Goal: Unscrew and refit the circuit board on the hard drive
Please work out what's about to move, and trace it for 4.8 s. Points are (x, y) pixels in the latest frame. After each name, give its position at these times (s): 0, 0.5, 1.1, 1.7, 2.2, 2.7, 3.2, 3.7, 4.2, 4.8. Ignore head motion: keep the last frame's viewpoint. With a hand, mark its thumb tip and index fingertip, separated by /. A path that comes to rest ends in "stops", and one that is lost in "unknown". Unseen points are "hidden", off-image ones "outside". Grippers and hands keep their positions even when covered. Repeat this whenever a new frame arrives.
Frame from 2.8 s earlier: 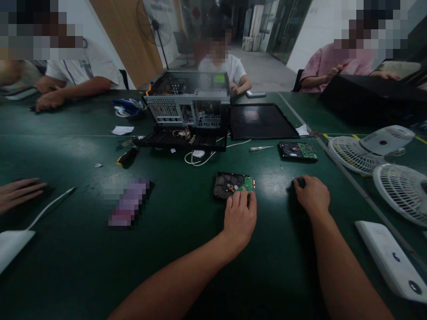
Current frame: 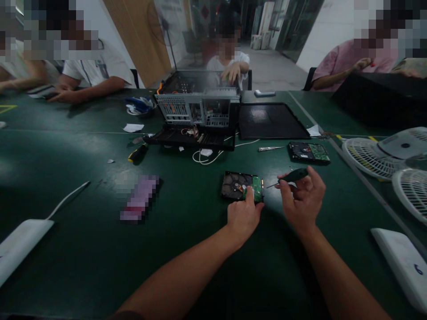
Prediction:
dark green-handled screwdriver: (291, 178) (280, 182) stops
right hand: (281, 184)/(307, 166) (272, 187)/(290, 172) stops

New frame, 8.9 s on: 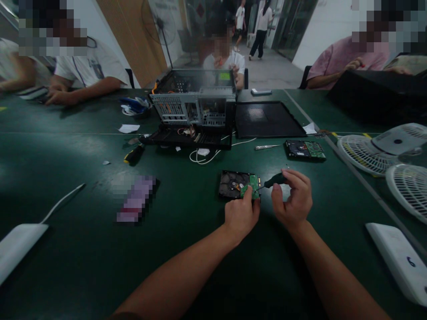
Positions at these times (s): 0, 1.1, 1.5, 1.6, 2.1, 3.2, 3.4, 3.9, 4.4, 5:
black hard drive with green circuit board: (240, 186) (240, 185) (239, 185) (239, 185) (239, 185) (240, 186) (241, 188) (242, 187) (239, 196) (243, 194)
dark green-handled screwdriver: (274, 180) (274, 179) (275, 181) (275, 181) (276, 180) (303, 180) (302, 182) (297, 184) (293, 186) (276, 186)
left hand: (257, 199)/(250, 186) (257, 199)/(250, 186) (257, 199)/(250, 186) (256, 199)/(250, 186) (257, 200)/(250, 186) (255, 200)/(250, 192) (235, 185)/(229, 176) (233, 169)/(230, 159) (237, 224)/(227, 184) (250, 216)/(234, 184)
right hand: (273, 184)/(284, 172) (272, 183)/(284, 172) (271, 184)/(286, 173) (272, 185)/(286, 172) (271, 183)/(288, 168) (300, 177)/(300, 177) (299, 179)/(300, 179) (294, 183)/(293, 181) (290, 184)/(289, 184) (266, 185)/(265, 185)

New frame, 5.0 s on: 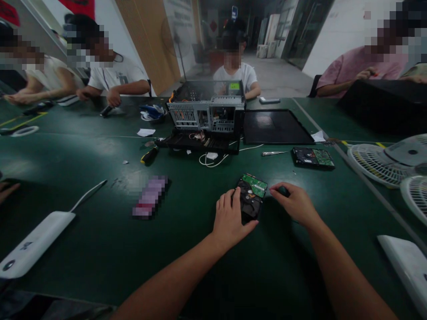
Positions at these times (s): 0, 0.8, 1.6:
dark green-handled screwdriver: (281, 191) (273, 186) (275, 185)
right hand: (272, 190)/(271, 190) (263, 186)/(263, 186) (266, 186)/(267, 182)

